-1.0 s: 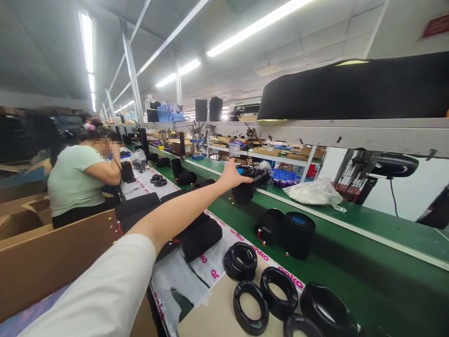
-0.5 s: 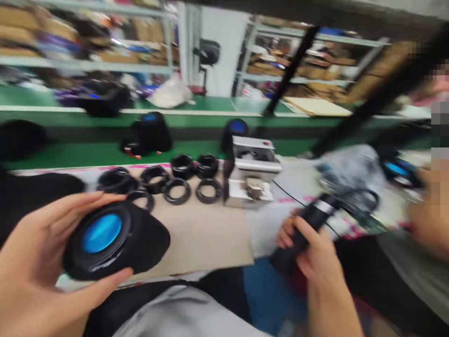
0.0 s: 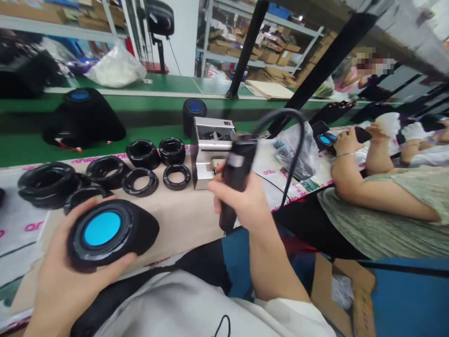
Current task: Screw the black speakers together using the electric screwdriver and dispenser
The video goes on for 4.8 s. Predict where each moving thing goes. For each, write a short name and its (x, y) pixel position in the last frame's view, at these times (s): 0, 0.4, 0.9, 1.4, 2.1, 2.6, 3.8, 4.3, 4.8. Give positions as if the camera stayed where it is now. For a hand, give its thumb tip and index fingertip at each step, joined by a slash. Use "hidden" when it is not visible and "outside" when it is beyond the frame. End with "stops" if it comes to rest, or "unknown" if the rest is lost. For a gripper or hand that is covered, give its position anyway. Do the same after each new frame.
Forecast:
black cylindrical speaker with blue cone: (112, 234) (115, 234) (112, 231) (104, 228) (117, 231) (122, 232) (115, 240) (115, 240) (133, 238)
black electric screwdriver: (236, 183) (167, 168) (186, 192) (205, 214) (193, 217) (197, 213) hidden (180, 210) (198, 203)
black plastic ring: (176, 176) (167, 180) (169, 198) (181, 224) (178, 224) (191, 215) hidden (177, 216) (184, 206)
left hand: (134, 251)/(96, 199) (136, 242)/(101, 205) (132, 244)/(97, 197) (137, 249)/(79, 198) (144, 257)/(99, 197) (146, 249)/(108, 201) (149, 262)/(89, 208) (149, 259)/(103, 207) (152, 254)/(109, 211)
right hand: (206, 181)/(217, 172) (174, 187)/(172, 175) (178, 210)/(180, 190) (191, 236)/(204, 217) (183, 239)/(197, 213) (203, 228)/(195, 203) unknown

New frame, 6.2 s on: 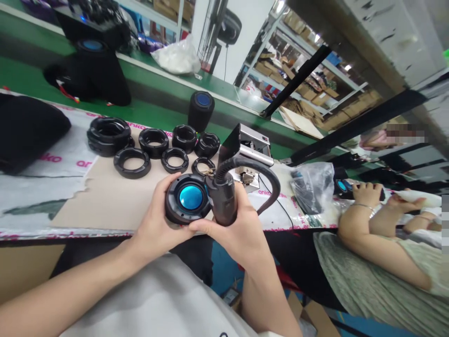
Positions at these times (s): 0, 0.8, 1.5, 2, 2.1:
black electric screwdriver: (222, 198) (227, 204) (216, 192) (349, 187) (395, 194)
left hand: (202, 220)/(180, 176) (202, 224)/(180, 175) (199, 230)/(180, 173) (199, 217)/(190, 174) (201, 209)/(193, 172)
right hand: (188, 222)/(209, 184) (185, 225)/(212, 194) (187, 225)/(202, 182) (353, 165)/(346, 168) (412, 171)/(406, 174)

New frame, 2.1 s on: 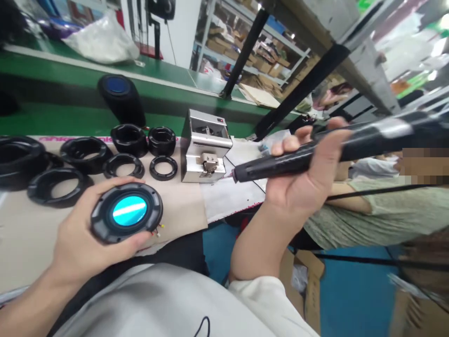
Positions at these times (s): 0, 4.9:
black cylindrical speaker with blue cone: (128, 214) (172, 190)
black electric screwdriver: (326, 150) (258, 105)
black plastic ring: (128, 212) (172, 187)
left hand: (150, 220)/(132, 180) (191, 207)/(175, 165)
right hand: (333, 124)/(333, 127) (253, 91)/(236, 110)

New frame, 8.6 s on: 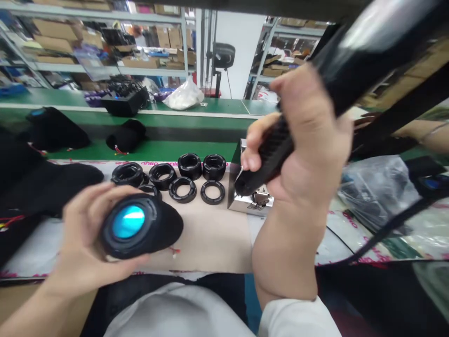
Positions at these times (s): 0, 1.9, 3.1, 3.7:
black electric screwdriver: (323, 94) (164, 248) (188, 226) (203, 218)
black plastic ring: (182, 190) hidden (169, 230) (174, 229)
right hand: (282, 62)/(278, 95) (159, 266)/(161, 229) (153, 267)/(172, 211) (167, 261)/(180, 207)

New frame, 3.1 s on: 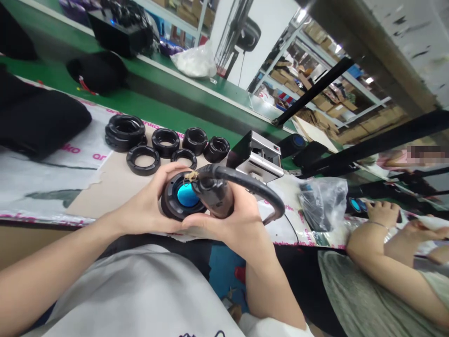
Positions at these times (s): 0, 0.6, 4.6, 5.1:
black cylindrical speaker with blue cone: (182, 197) (187, 197) (227, 199) (224, 196)
black electric screwdriver: (215, 194) (229, 190) hidden hidden
black plastic ring: (185, 195) (187, 194) (240, 200) (233, 196)
left hand: (190, 224)/(190, 166) (191, 226)/(188, 164) (231, 223)/(234, 177) (232, 222)/(232, 174)
right hand: (179, 222)/(199, 177) (189, 219)/(204, 176) unknown

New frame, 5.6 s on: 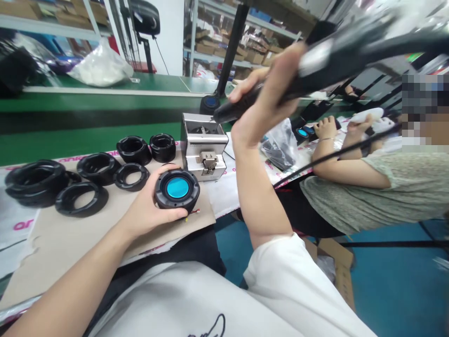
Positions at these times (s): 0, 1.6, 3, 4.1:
black electric screwdriver: (295, 80) (250, 104) hidden (264, 92)
right hand: (269, 45)/(249, 71) (251, 90)/(230, 112) unknown

